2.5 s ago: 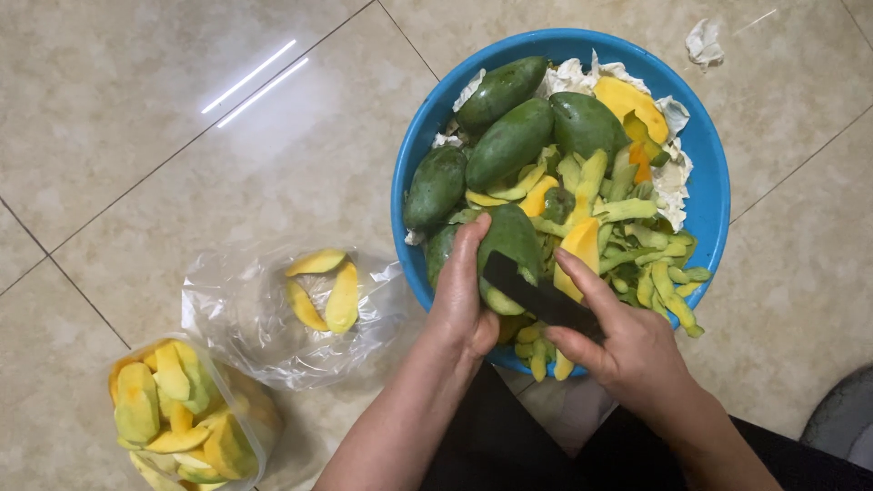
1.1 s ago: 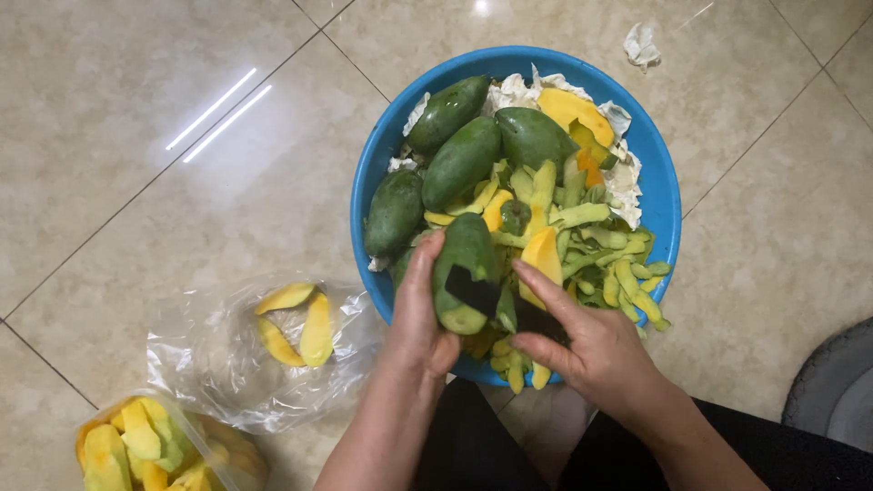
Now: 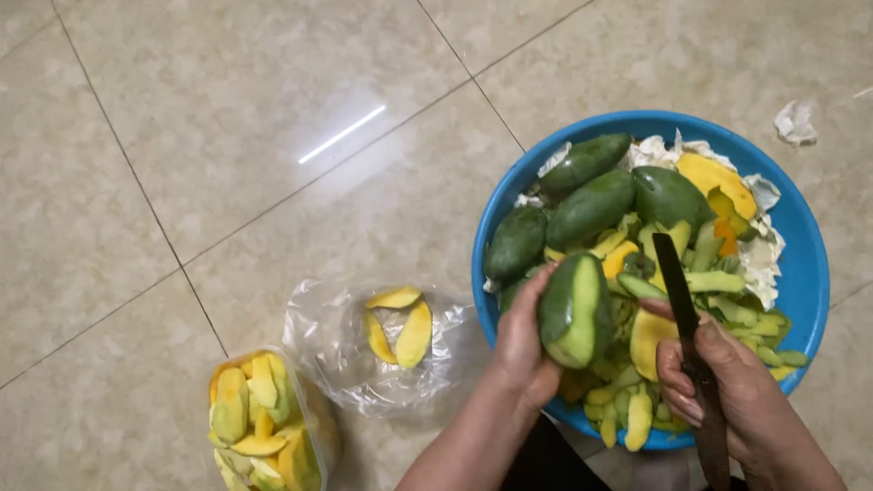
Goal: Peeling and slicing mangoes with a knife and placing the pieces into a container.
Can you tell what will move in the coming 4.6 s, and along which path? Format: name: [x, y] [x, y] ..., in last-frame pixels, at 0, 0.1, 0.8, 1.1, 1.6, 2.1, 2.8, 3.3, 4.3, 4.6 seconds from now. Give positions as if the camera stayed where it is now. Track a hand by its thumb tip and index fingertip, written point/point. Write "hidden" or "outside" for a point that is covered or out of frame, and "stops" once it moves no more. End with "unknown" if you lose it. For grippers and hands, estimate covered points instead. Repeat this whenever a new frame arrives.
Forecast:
green mango: [576, 310] [571, 300] [562, 286] [574, 304] [570, 316] [601, 356] [546, 299] [538, 299] [551, 303] [551, 297]
dark-bladed knife: [692, 352] [693, 356] [621, 360] [615, 322] [603, 312] [651, 323] [596, 376] [599, 365] [663, 356] [596, 377]
left hand: [541, 272]/[567, 264] [535, 264]/[560, 257] [532, 257]/[548, 248] [553, 275]/[566, 262] [548, 281]/[550, 262] [590, 325]/[620, 298] [511, 273]/[531, 268] [510, 275]/[526, 263] [525, 267]/[550, 261] [521, 268]/[540, 262]
right hand: [698, 322]/[645, 305] [699, 335]/[653, 298] [609, 393]/[631, 312] [600, 342]/[613, 276] [588, 313]/[593, 268] [660, 271]/[600, 280] [577, 404]/[595, 328] [586, 394]/[596, 316] [687, 306]/[607, 297] [575, 413]/[590, 322]

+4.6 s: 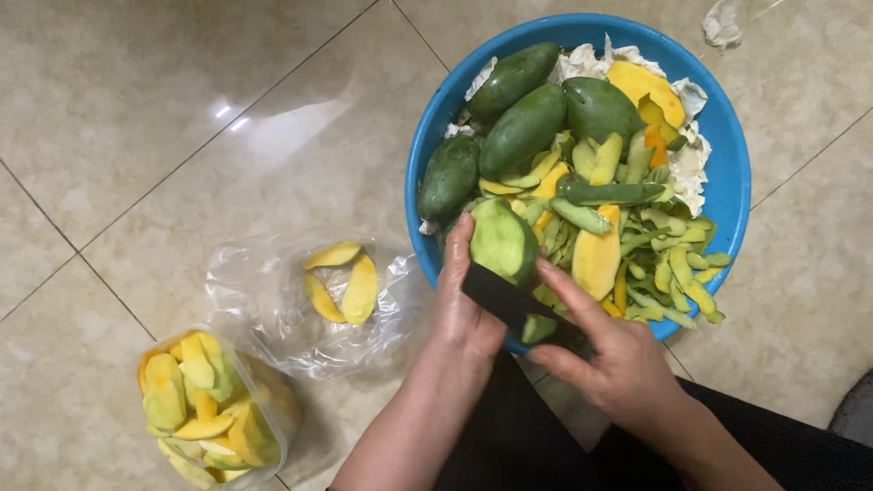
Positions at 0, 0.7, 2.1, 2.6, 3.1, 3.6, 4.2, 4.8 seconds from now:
green mango: [502, 248] [512, 264] [498, 272] [510, 279] [524, 292] [508, 286] [515, 252] [516, 252]
dark-bladed knife: [552, 325] [532, 306] [567, 299] [572, 265] [625, 271] [567, 291] [561, 305] [555, 320]
left hand: [465, 220]/[489, 213] [468, 242]/[499, 240] [474, 246]/[490, 227] [496, 253]/[504, 223] [509, 270]/[530, 229] [493, 262]/[506, 239] [491, 231]/[502, 210] [481, 226]/[508, 224]
right hand: [534, 364]/[543, 270] [526, 334]/[536, 265] [561, 329]/[557, 251] [564, 286]/[559, 218] [638, 211]/[565, 213] [554, 317]/[558, 240] [595, 339]/[588, 255] [546, 361]/[552, 271]

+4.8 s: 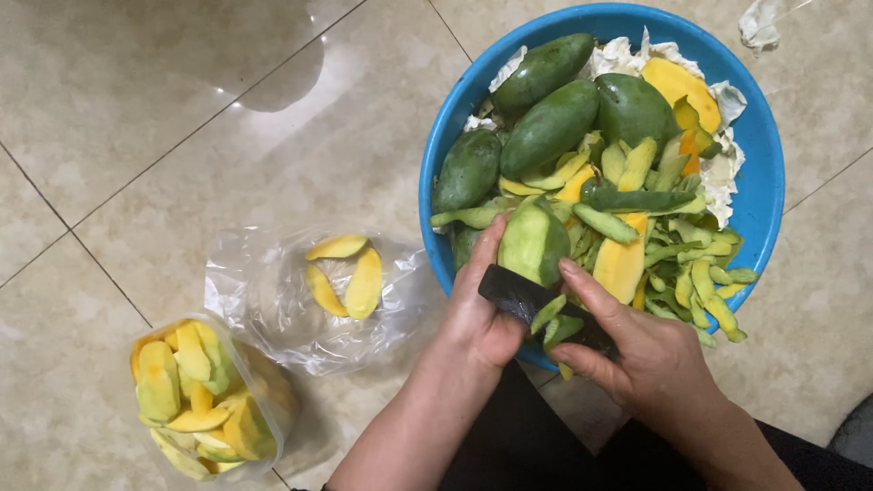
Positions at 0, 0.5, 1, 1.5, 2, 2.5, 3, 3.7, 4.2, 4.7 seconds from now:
green mango: [532, 250] [543, 255] [543, 272] [530, 283] [530, 285] [532, 286] [535, 292] [518, 260] [527, 266] [527, 261]
dark-bladed knife: [570, 322] [560, 280] [578, 280] [577, 287] [570, 272] [569, 273] [575, 259] [565, 355] [549, 329] [541, 292]
left hand: [498, 221]/[525, 220] [507, 224]/[541, 221] [522, 243]/[539, 217] [515, 259]/[536, 220] [514, 270]/[520, 225] [508, 262]/[521, 232] [512, 266]/[538, 234] [494, 230]/[514, 227] [495, 239]/[520, 241] [493, 240]/[515, 245]
right hand: [558, 364]/[570, 272] [548, 315]/[566, 228] [571, 320]/[573, 239] [573, 323]/[567, 246] [570, 303]/[559, 251] [571, 304]/[569, 238] [586, 276]/[573, 242] [560, 405]/[565, 282] [543, 364]/[550, 281] [541, 331]/[542, 278]

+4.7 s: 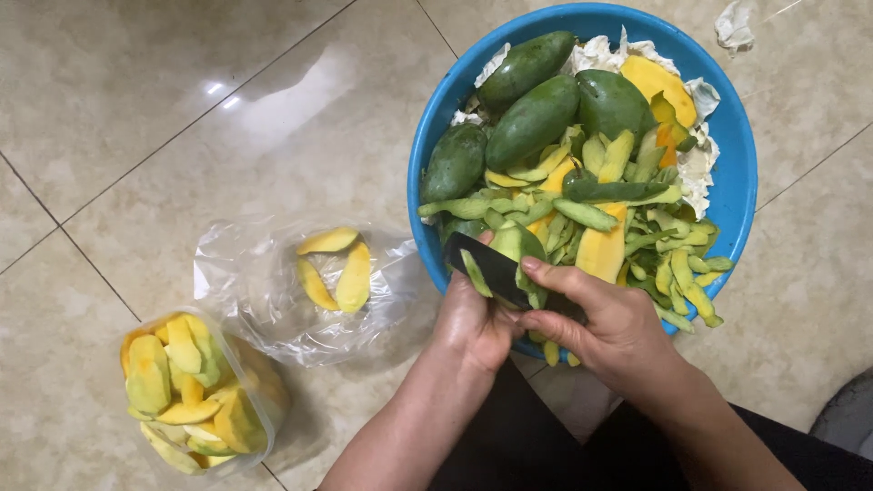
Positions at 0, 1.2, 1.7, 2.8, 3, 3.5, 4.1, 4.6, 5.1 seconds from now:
green mango: [518, 261] [514, 268] [514, 281] [518, 292] [523, 300] [517, 332] [481, 278] [489, 280] [488, 255]
dark-bladed knife: [532, 289] [554, 282] [554, 280] [559, 262] [570, 254] [614, 291] [594, 260] [595, 277] [661, 303]
left hand: [485, 240]/[507, 245] [499, 252]/[518, 204] [501, 258]/[526, 213] [498, 268]/[528, 229] [506, 276]/[540, 239] [503, 301]/[542, 279] [452, 259]/[505, 229] [457, 260]/[511, 220] [461, 233]/[497, 216]
right hand: [532, 327]/[533, 276] [560, 337]/[546, 252] [559, 318]/[551, 245] [571, 282]/[558, 218] [575, 276]/[561, 236] [597, 233]/[580, 213] [593, 311]/[597, 233] [593, 317]/[631, 222] [657, 358]/[687, 252]

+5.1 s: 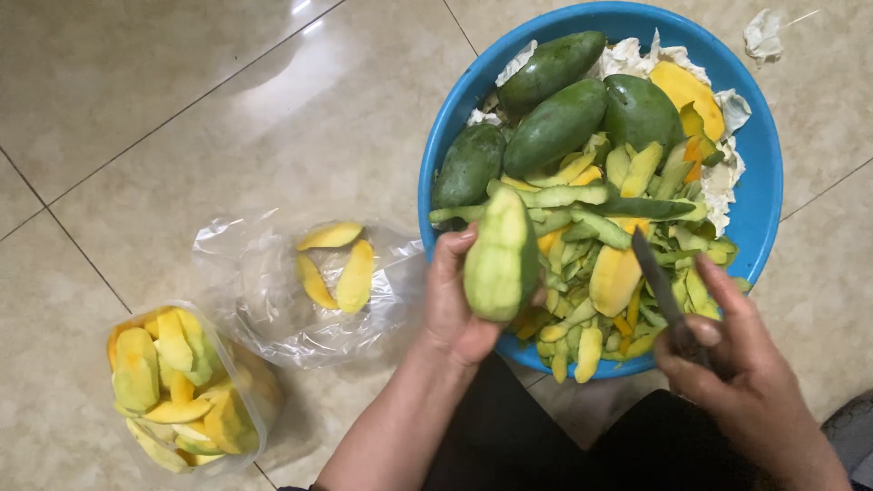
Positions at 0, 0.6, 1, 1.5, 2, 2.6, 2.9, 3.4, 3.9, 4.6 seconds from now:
green mango: [501, 256] [514, 263] [519, 265] [512, 262] [520, 268] [520, 272] [529, 286] [558, 318] [509, 259] [525, 277]
dark-bladed knife: [672, 314] [571, 348] [568, 330] [585, 337] [566, 304] [579, 303] [576, 280] [620, 298] [568, 354] [582, 301]
left hand: [475, 233]/[511, 216] [484, 222]/[535, 232] [490, 229]/[525, 236] [485, 224]/[508, 225] [498, 240]/[515, 222] [499, 252]/[513, 223] [505, 264]/[525, 240] [532, 289]/[576, 268] [485, 222]/[516, 220] [509, 249]/[521, 227]
right hand: [665, 369]/[702, 263] [564, 396]/[581, 298] [569, 361]/[575, 281] [577, 376]/[587, 283] [554, 342]/[561, 259] [576, 331]/[576, 261] [568, 308]/[568, 244] [644, 242]/[568, 243] [564, 393]/[577, 300] [576, 334]/[587, 255]

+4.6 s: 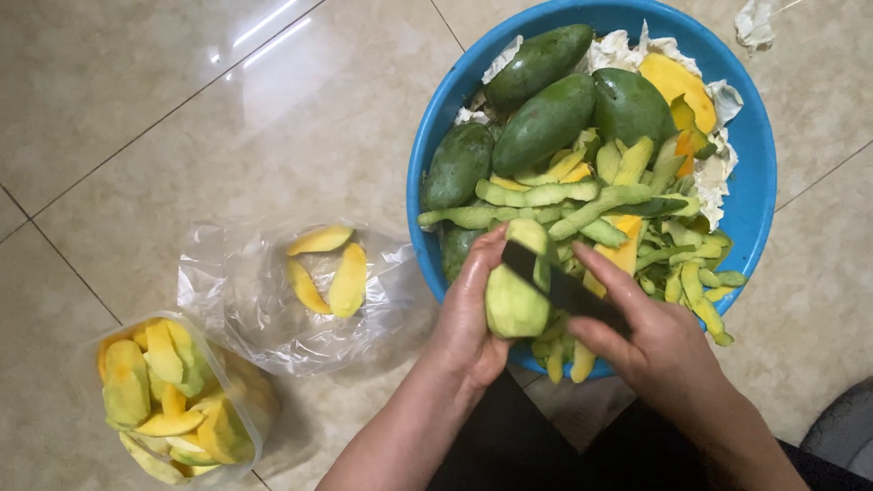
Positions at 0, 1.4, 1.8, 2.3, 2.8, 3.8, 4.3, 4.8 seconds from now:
green mango: [520, 277] [535, 299] [549, 317] [508, 262] [533, 281] [527, 277] [561, 332] [516, 251]
dark-bladed knife: [578, 299] [568, 255] [618, 277] [575, 350] [592, 286] [577, 276] [609, 289] [590, 371]
left hand: [502, 248]/[515, 225] [520, 282]/[532, 241] [532, 284]/[560, 265] [483, 228]/[505, 209] [513, 261]/[524, 224] [502, 261]/[515, 223] [542, 303]/[575, 276] [489, 240]/[491, 188]
right hand: [573, 333]/[582, 252] [578, 264]/[550, 223] [655, 229]/[565, 230] [568, 392]/[581, 302] [607, 310]/[583, 247] [565, 299]/[568, 241] [614, 245]/[583, 234] [611, 360]/[542, 344]

